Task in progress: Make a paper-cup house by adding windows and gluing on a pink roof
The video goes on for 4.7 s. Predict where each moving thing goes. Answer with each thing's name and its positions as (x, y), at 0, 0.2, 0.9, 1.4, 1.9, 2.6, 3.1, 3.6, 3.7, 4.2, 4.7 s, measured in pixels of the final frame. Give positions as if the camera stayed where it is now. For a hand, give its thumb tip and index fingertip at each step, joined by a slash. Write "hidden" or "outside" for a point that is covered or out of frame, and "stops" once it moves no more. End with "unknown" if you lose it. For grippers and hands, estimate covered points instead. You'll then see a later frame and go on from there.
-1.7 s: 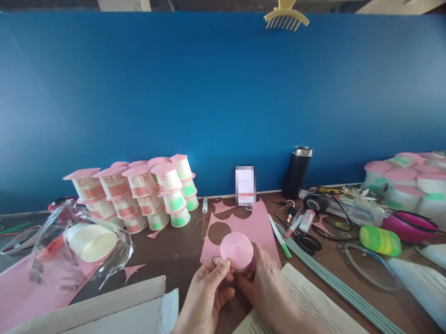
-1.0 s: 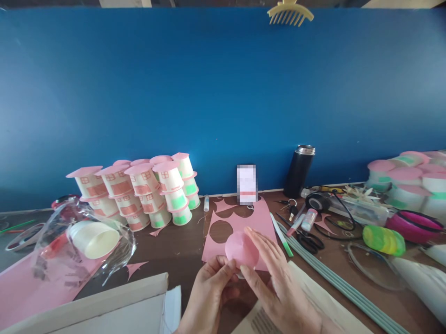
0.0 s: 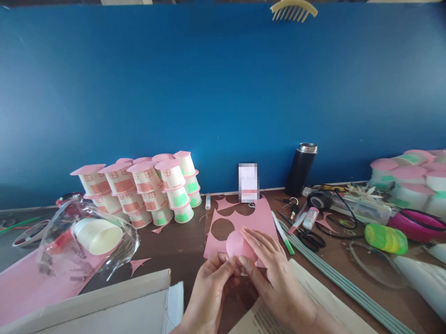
white paper cup with red drawn windows: (242, 272) (242, 271) (242, 266) (232, 257) (234, 256) (232, 254) (233, 256) (238, 262) (239, 263) (241, 269) (241, 266)
pink paper cone roof: (240, 248) (241, 247) (243, 245) (224, 234) (237, 230) (236, 229) (238, 230) (241, 238) (243, 240) (249, 248) (250, 247)
left hand: (237, 257)/(234, 266) (238, 257)/(234, 267) (247, 274)/(233, 247) (236, 256)/(227, 241) (223, 246)/(236, 249) (220, 244)/(232, 246) (221, 245)/(236, 250) (240, 257)/(241, 257) (242, 261)/(240, 260) (250, 275)/(244, 264) (250, 274)/(243, 253)
right hand: (244, 259)/(240, 231) (245, 257)/(241, 231) (265, 235)/(260, 230) (266, 239)/(259, 228) (270, 241)/(255, 226) (264, 246)/(249, 229) unknown

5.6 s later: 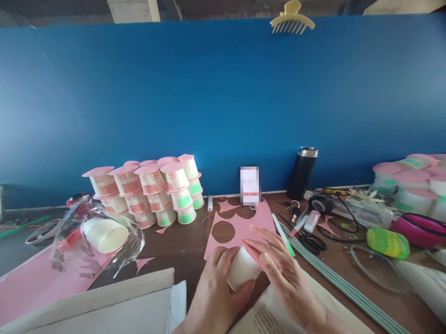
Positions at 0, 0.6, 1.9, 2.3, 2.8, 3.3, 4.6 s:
white paper cup with red drawn windows: (243, 269) (243, 267) (237, 263) (229, 258) (230, 255) (246, 251) (249, 249)
pink paper cone roof: (252, 253) (254, 252) (244, 246) (233, 240) (234, 235) (234, 229) (233, 230)
left hand: (249, 279)/(244, 250) (250, 278)/(243, 249) (239, 268)/(233, 248) (233, 263)/(226, 247) (236, 256)/(213, 238) (197, 233)/(202, 226) (222, 246)/(219, 231)
right hand: (259, 254)/(245, 240) (266, 242)/(250, 235) (253, 263)/(242, 240) (254, 249)/(253, 232) (234, 269)/(225, 243) (258, 248)/(241, 257) (259, 243)/(243, 254)

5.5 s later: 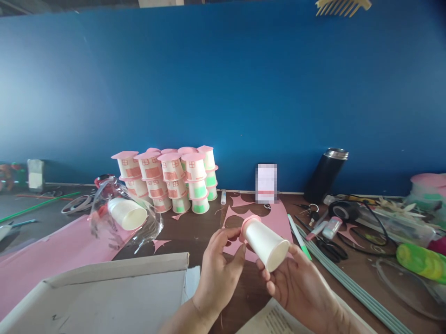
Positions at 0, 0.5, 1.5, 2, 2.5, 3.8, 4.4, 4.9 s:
white paper cup with red drawn windows: (266, 246) (264, 248) (264, 264) (257, 269) (251, 273) (259, 272) stops
pink paper cone roof: (249, 225) (260, 220) (248, 244) (260, 256) (257, 254) (258, 254) (258, 254) (254, 254)
left hand: (242, 244)/(243, 235) (226, 232)/(224, 224) (264, 258)/(245, 227) (269, 274)/(256, 236) (263, 272)/(255, 242) (253, 265)/(255, 236) (252, 264)/(252, 231) (251, 266)/(239, 226)
right hand: (275, 241)/(258, 249) (275, 255)/(259, 239) (262, 277)/(268, 234) (262, 289)/(274, 232) (256, 279)/(263, 231) (256, 272)/(259, 233) (255, 271)/(260, 232) (269, 262)/(280, 228)

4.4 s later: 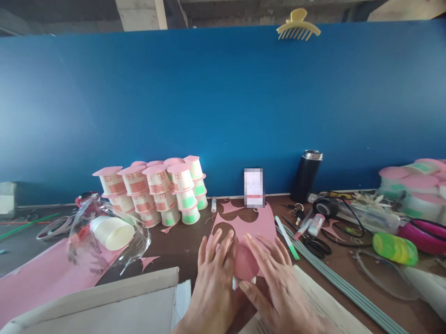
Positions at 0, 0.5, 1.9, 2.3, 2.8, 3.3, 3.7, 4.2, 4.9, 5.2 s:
pink paper cone roof: (245, 260) (243, 260) (241, 255) (244, 255) (245, 256) (245, 253) (243, 252) (233, 254) (228, 248) (227, 246)
left hand: (241, 271)/(239, 238) (242, 273)/(227, 233) (234, 274)/(224, 228) (242, 273)/(236, 234) (241, 270)/(244, 239) (246, 275)/(249, 243) (249, 271)/(229, 232) (240, 264)/(231, 234) (228, 257)/(229, 237) (227, 252)/(230, 234)
right hand: (244, 278)/(246, 237) (256, 266)/(264, 232) (267, 238)/(252, 243) (266, 242)/(250, 246) (268, 243)/(253, 243) (264, 247)/(251, 247) (262, 256)/(251, 244) (247, 297)/(237, 263) (261, 258)/(259, 242) (254, 273)/(249, 246)

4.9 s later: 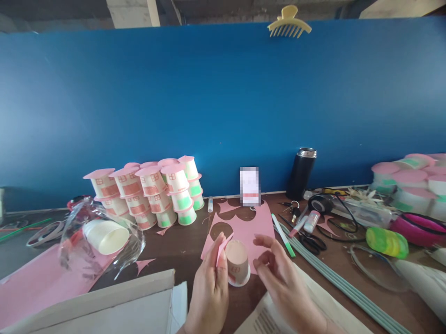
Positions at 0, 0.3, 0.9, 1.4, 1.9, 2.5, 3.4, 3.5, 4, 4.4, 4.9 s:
right hand: (257, 257)/(255, 241) (250, 272)/(245, 245) (254, 279)/(240, 253) (248, 264)/(240, 261) (247, 263)/(241, 281) (251, 260)/(248, 270) (251, 257)/(252, 270) (252, 260)/(252, 273) (255, 268)/(245, 274) (262, 278)/(243, 269) (268, 275)/(249, 264)

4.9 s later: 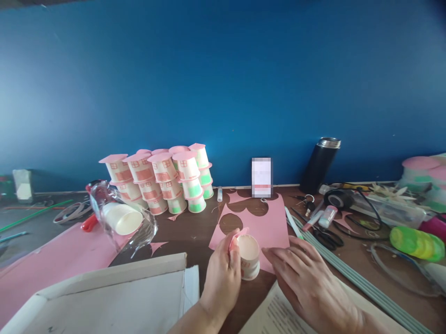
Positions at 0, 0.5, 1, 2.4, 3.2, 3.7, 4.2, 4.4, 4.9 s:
small glue bottle with pink label: (328, 216) (328, 216) (328, 216) (328, 216) (335, 216) (318, 210) (280, 231) (276, 231) (273, 231)
right hand: (282, 266)/(262, 254) (283, 253)/(278, 255) (292, 240)/(291, 245) (289, 258)/(284, 234) (346, 198)/(337, 200) (317, 203)/(304, 211) (279, 233)/(274, 236) (275, 233)/(272, 237) (270, 232)/(271, 238)

